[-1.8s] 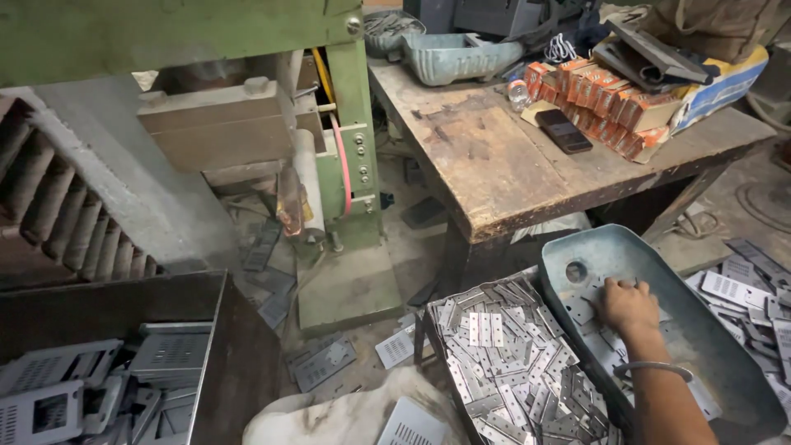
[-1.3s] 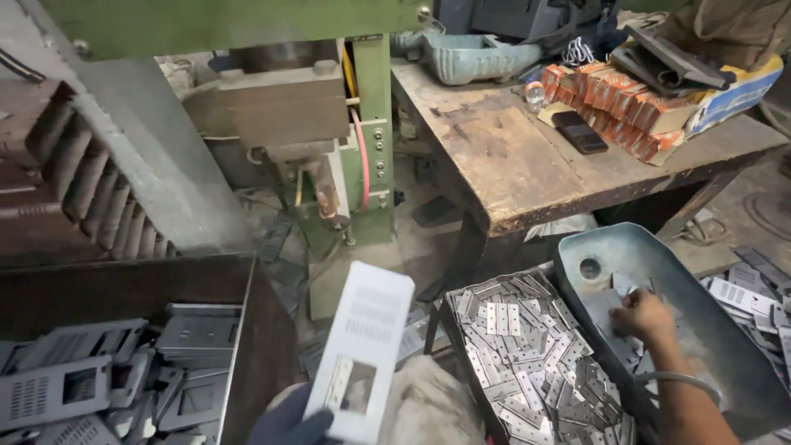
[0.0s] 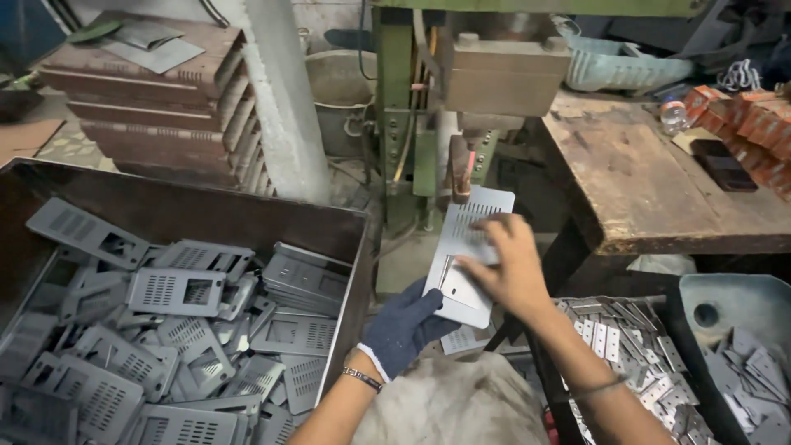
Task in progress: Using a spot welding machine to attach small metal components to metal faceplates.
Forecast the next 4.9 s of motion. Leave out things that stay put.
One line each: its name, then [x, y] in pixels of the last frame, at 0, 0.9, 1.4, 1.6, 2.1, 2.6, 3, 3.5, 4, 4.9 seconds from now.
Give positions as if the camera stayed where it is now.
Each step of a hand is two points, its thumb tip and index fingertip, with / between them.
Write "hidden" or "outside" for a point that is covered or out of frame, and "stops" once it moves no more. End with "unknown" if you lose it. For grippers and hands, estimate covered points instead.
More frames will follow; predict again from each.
grey slotted metal faceplate: [467, 253] [468, 259] [466, 257] [465, 256] [464, 255] [463, 254] [462, 253] [463, 254] [464, 255] [496, 178]
small square metal cover plate: [467, 279] [461, 285] [459, 282] [458, 281] [457, 281] [454, 278] [454, 276] [453, 278] [455, 279] [489, 195]
left hand: [435, 294]/[446, 278] [430, 298]/[437, 283] [429, 296]/[436, 282] [427, 295]/[434, 281] [425, 292]/[433, 279] [422, 288]/[427, 275] [422, 287]/[426, 274] [423, 288]/[425, 275] [424, 290]/[427, 277] [457, 203]/[465, 197]
right hand: [459, 262]/[474, 231] [479, 272]/[485, 266] [478, 268]/[484, 265] [477, 268]/[483, 264] [474, 268]/[483, 264] [472, 266]/[482, 264] [473, 265]/[481, 264] [473, 267]/[482, 265] [475, 268]/[483, 267] [511, 177]/[514, 178]

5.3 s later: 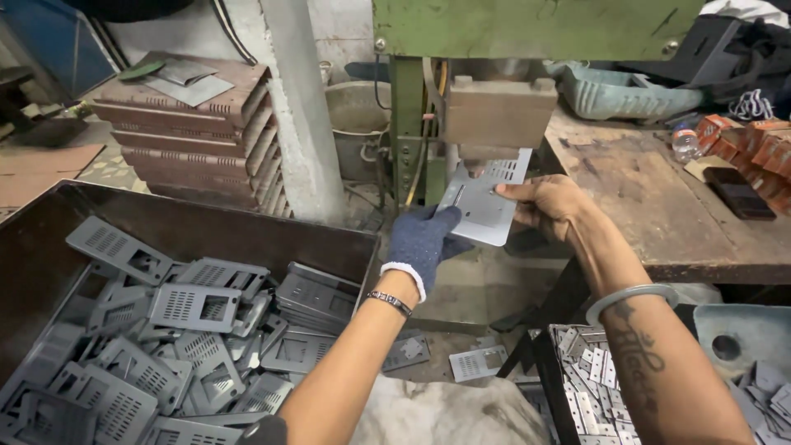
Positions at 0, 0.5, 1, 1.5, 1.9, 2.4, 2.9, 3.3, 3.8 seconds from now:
grey slotted metal faceplate: [487, 194] [485, 204] [490, 188] [490, 189] [487, 200] [484, 201] [492, 189] [487, 197] [524, 188]
small square metal cover plate: [483, 205] [483, 208] [486, 198] [486, 198] [486, 202] [484, 202] [492, 193] [490, 197] [508, 204]
right hand: [505, 188]/[504, 190] [506, 187]/[506, 187] [508, 179]/[506, 180] [508, 178]/[508, 181] [510, 181]/[509, 182] [520, 181]/[510, 184] [523, 173]/[518, 174] [524, 180]/[514, 175] [550, 196]/[543, 190]

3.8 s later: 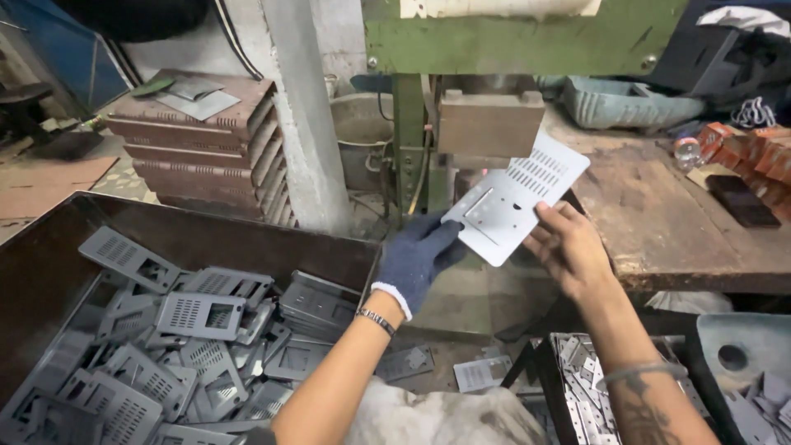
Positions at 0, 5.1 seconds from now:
left hand: [451, 228]/[458, 216] [272, 322]/[326, 301]
right hand: [542, 207]/[535, 201] [638, 444]/[638, 426]

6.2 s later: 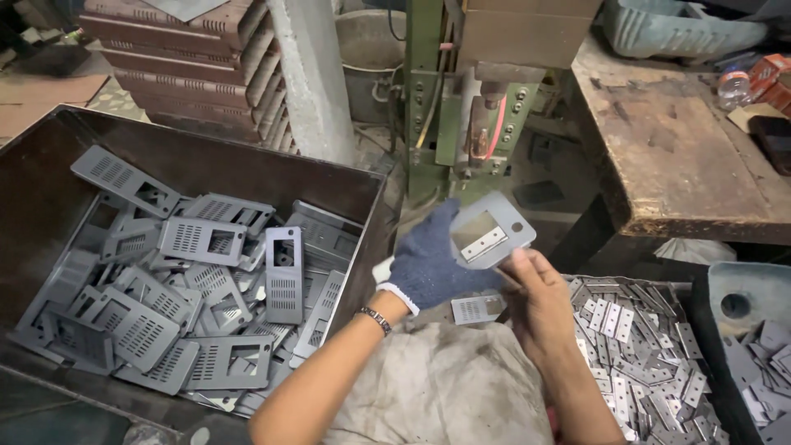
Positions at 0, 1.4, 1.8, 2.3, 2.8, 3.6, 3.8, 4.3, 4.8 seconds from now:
grey slotted metal faceplate: [460, 242] [450, 192] [447, 185] [449, 142] [449, 111] [453, 113] [458, 111] stops
small metal hinge: [483, 244] [486, 224] [484, 217] [490, 166] [485, 124] [497, 124] [493, 123] [500, 126] [499, 127]
left hand: [499, 276]/[456, 205] [445, 225]/[451, 223] [442, 219]/[449, 217] [447, 170]/[450, 168] [449, 123]/[442, 115] [423, 122]/[419, 118] [421, 120]/[418, 119] [428, 119]/[424, 118] [428, 117]/[427, 117]
right hand: [519, 251]/[507, 251] [529, 236]/[525, 236] [529, 229]/[525, 229] [540, 175]/[536, 181] [531, 128]/[525, 128] [534, 125]/[537, 134] [538, 126]/[536, 131] [544, 130]/[542, 138] [543, 132]/[541, 138]

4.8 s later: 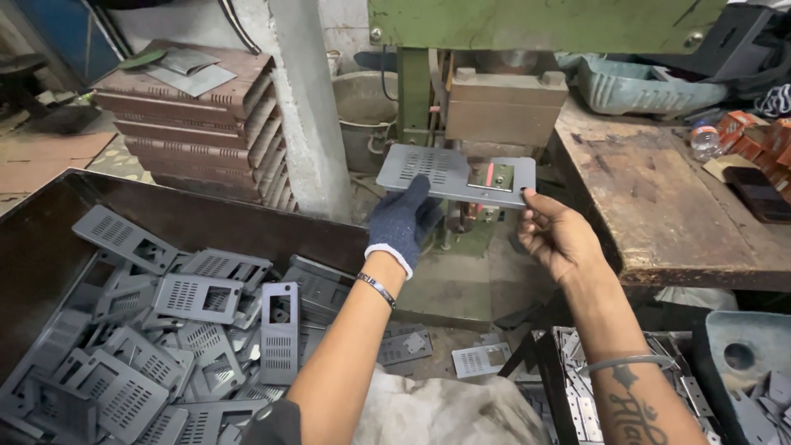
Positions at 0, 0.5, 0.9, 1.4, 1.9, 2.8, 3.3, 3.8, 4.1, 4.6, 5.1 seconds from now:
grey slotted metal faceplate: [456, 176] [457, 177] [444, 173] [437, 172] [438, 169] [407, 247] [436, 317] [465, 388] [482, 301] [469, 298] [470, 302]
small metal hinge: [489, 189] [492, 191] [477, 188] [467, 187] [468, 184] hidden hidden [445, 412] [459, 321] [443, 313] [441, 315]
small square metal cover plate: hidden hidden hidden hidden hidden hidden outside [607, 312] [490, 319] [464, 324] [463, 327]
left hand: [422, 181]/[421, 180] [424, 181]/[423, 178] [410, 177]/[409, 173] [403, 174]/[407, 173] [415, 175]/[417, 170] [411, 245]/[429, 240] unknown
right hand: [531, 193]/[529, 198] [533, 194]/[528, 200] [518, 194]/[520, 200] [507, 192]/[507, 195] [526, 202]/[520, 219] [758, 418]/[784, 404] outside [630, 323]/[638, 304] [509, 322]/[519, 300] [479, 323]/[492, 311] [487, 314]/[492, 305]

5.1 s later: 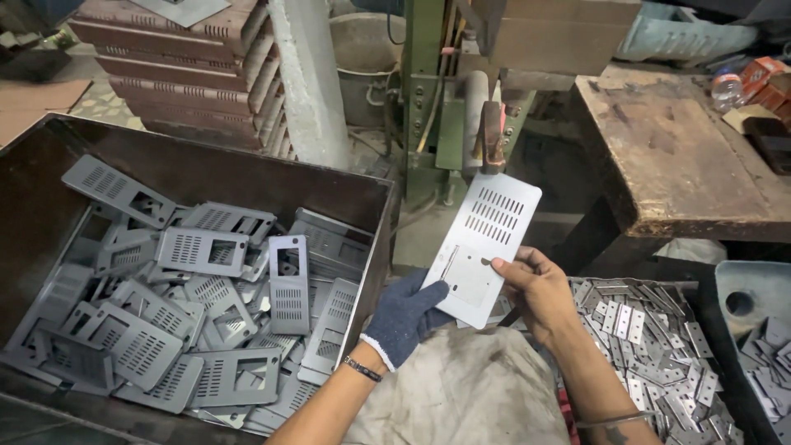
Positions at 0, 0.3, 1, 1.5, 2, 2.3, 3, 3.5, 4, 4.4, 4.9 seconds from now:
grey slotted metal faceplate: [481, 250] [480, 249] [479, 248] [477, 250] [480, 253] [529, 216] [511, 151] [510, 148] [510, 145] [508, 147] [514, 138]
small metal hinge: [450, 263] [449, 263] [448, 262] [446, 264] [449, 266] [495, 229] [482, 142] [483, 137] hidden hidden hidden
small square metal cover plate: [472, 276] [471, 275] [470, 274] [468, 276] [472, 278] [519, 242] [510, 157] [509, 152] [511, 146] [511, 148] [515, 139]
left hand: [442, 285]/[452, 274] [442, 285]/[452, 273] [441, 283]/[453, 276] [440, 286]/[450, 275] [444, 283]/[453, 273] [487, 248]/[494, 238] [486, 155]/[492, 153] [486, 153]/[490, 148] [487, 147]/[492, 143] [485, 151]/[486, 146] [488, 144]/[488, 139]
right hand: [498, 262]/[502, 254] [498, 262]/[501, 253] [497, 262]/[502, 253] [494, 265]/[500, 257] [497, 265]/[501, 259] [548, 235]/[550, 227] [538, 130]/[536, 130] [539, 128]/[537, 128] [539, 121]/[540, 120] [543, 122]/[541, 121] [547, 117]/[544, 117]

